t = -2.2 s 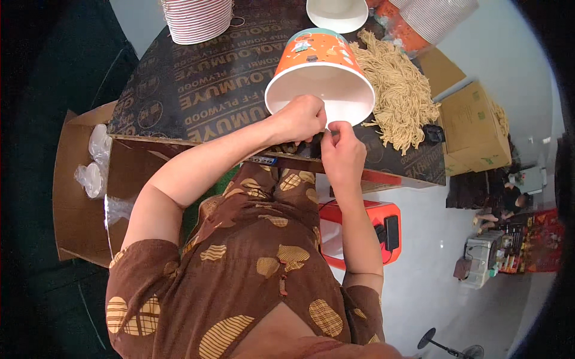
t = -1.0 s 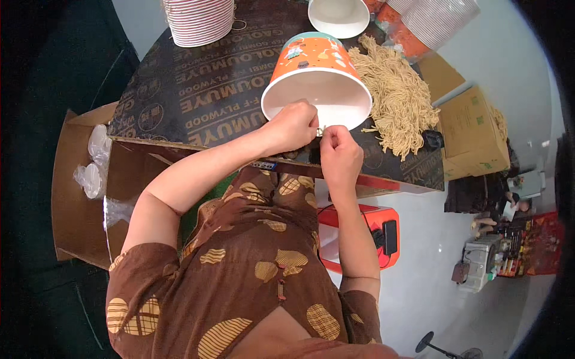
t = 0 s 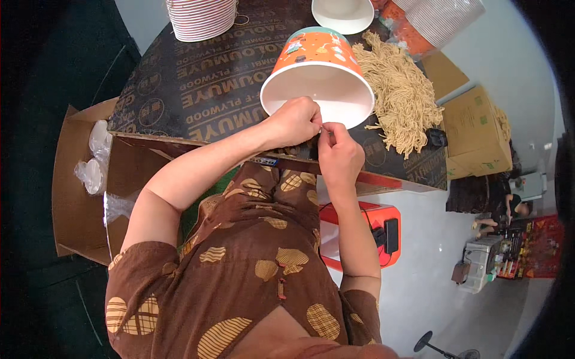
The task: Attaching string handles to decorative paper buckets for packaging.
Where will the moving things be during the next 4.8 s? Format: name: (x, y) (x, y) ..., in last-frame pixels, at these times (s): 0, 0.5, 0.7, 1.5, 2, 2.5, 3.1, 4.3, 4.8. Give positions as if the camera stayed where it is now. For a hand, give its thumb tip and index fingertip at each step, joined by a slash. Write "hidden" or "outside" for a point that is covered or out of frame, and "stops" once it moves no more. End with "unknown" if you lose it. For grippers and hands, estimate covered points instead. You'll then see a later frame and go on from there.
orange patterned paper bucket: (317, 76) (316, 75) (317, 75) (320, 75) (320, 76) (319, 76) (321, 79) (281, 55) (301, 68)
tan string: (322, 127) (321, 129) (321, 129) (318, 129) (317, 131) (321, 131) (320, 144) (305, 122) (315, 129)
left hand: (314, 125)/(313, 126) (316, 124)/(313, 123) (316, 123)/(312, 122) (310, 133)/(313, 124) (313, 134)/(312, 129) (311, 122)/(310, 125) (313, 121)/(311, 120) (232, 66)/(236, 68) (274, 101)/(285, 99)

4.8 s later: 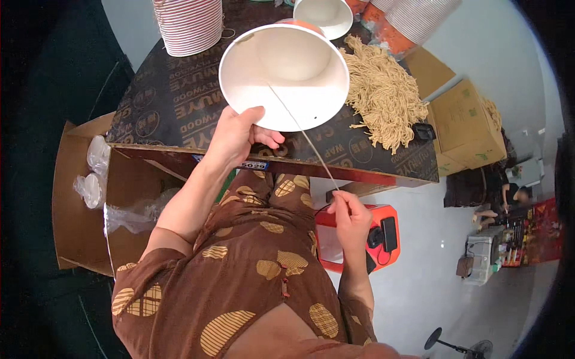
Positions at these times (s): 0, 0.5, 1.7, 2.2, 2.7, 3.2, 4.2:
orange patterned paper bucket: (285, 74) (279, 88) (249, 79) (265, 88) (287, 94) (305, 105) (291, 96)
tan string: (303, 133) (301, 143) (283, 144) (269, 156) (275, 163) (287, 174) (275, 158)
left hand: (261, 107)/(272, 105) (263, 126)/(276, 125) (239, 119)/(254, 117) (250, 127)/(263, 124) (270, 137)/(288, 142) (286, 152)/(303, 152) (272, 137)/(283, 136)
right hand: (336, 199)/(333, 194) (389, 184)/(385, 177) (366, 173)/(362, 161) (343, 176)/(339, 173) (345, 173)/(349, 172) (336, 168)/(342, 166) (333, 156)/(330, 157)

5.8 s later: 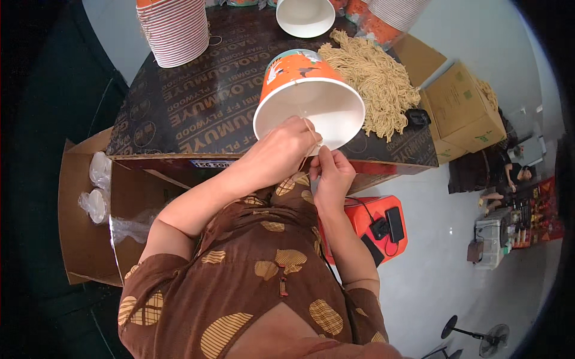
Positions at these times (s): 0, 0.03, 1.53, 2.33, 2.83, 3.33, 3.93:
orange patterned paper bucket: (308, 99) (308, 99) (307, 102) (302, 95) (299, 91) stops
tan string: (313, 136) (313, 136) (279, 128) (271, 126) (276, 116) (298, 162) (303, 158)
left hand: (311, 149)/(318, 140) (309, 147)/(317, 139) (307, 145)/(307, 142) (304, 135)/(307, 130) (296, 134)/(298, 130) (316, 128)/(307, 132) (315, 129)/(308, 136)
right hand: (322, 147)/(319, 159) (322, 147)/(318, 160) (324, 156)/(318, 162) (323, 138)/(317, 154) (322, 130)/(319, 149) (323, 129)/(321, 150) (323, 140)/(320, 150)

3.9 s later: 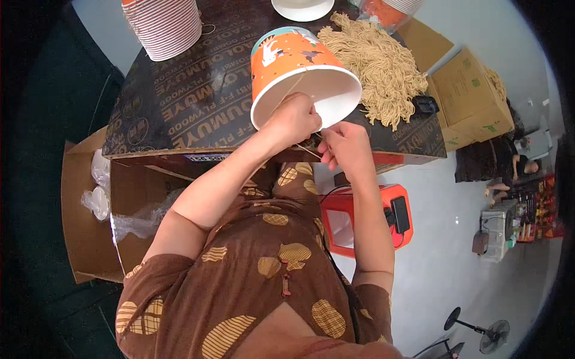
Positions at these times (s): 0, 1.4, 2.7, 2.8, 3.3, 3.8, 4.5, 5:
tan string: (304, 149) (310, 109) (309, 131) (309, 132) (306, 118) (313, 124) (313, 128) (313, 130)
left hand: (315, 118)/(308, 125) (291, 134)/(299, 109) (305, 119)/(306, 120) (307, 121)/(307, 121) (309, 128)/(305, 127) (315, 126)/(313, 128) stops
right hand: (324, 129)/(321, 140) (318, 125)/(316, 133) (316, 126)/(317, 132) (316, 130)/(319, 132) (316, 144)/(320, 140) (325, 140)/(325, 136) (329, 135)/(330, 134) (330, 133)/(331, 131)

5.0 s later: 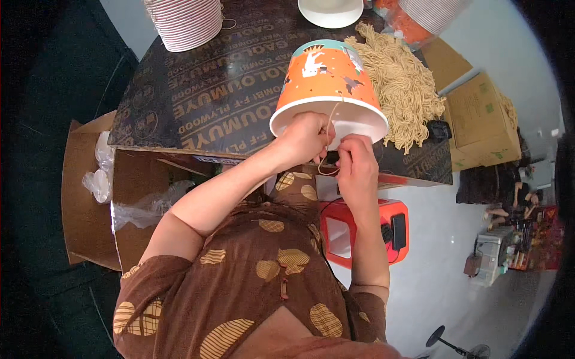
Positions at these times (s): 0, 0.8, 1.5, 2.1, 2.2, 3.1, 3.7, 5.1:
tan string: (326, 144) (338, 141) (325, 145) (320, 143) (319, 144) (319, 142) (322, 141) (310, 149)
left hand: (327, 139)/(327, 142) (331, 144)/(330, 145) (332, 143)/(328, 144) (326, 144)/(326, 142) (326, 145)/(326, 141) (323, 145)/(325, 144) (327, 143)/(324, 143) (318, 150)/(320, 144)
right hand: (343, 150)/(345, 147) (346, 138)/(346, 137) (345, 182)/(350, 169) (343, 148)/(343, 140) (340, 149)/(341, 143) (334, 145)/(334, 141) (334, 150)/(337, 149) (307, 188)/(308, 183)

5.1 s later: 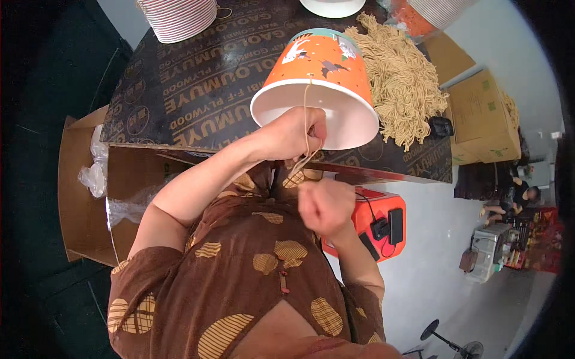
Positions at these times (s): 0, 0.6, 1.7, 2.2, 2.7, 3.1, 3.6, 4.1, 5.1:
orange patterned paper bucket: (317, 87) (314, 86) (305, 84) (308, 85) (310, 86) (312, 86) stops
tan string: (307, 144) (303, 144) (298, 141) (299, 142) (300, 141) (302, 139) (301, 136) (303, 132) (312, 138)
left hand: (316, 145)/(318, 139) (313, 147)/(317, 142) (304, 150)/(312, 139) (304, 152)/(307, 142) (305, 150)/(306, 145) (309, 146)/(305, 144) (311, 139)/(307, 136) (307, 133)/(306, 131) (320, 137)/(312, 144)
right hand: (304, 185)/(305, 180) (335, 147)/(339, 136) (329, 146)/(335, 132) (330, 148)/(332, 132) (329, 147)/(325, 137) (325, 147)/(327, 142) (324, 153)/(329, 147) (323, 161)/(326, 158) (329, 159)/(331, 154)

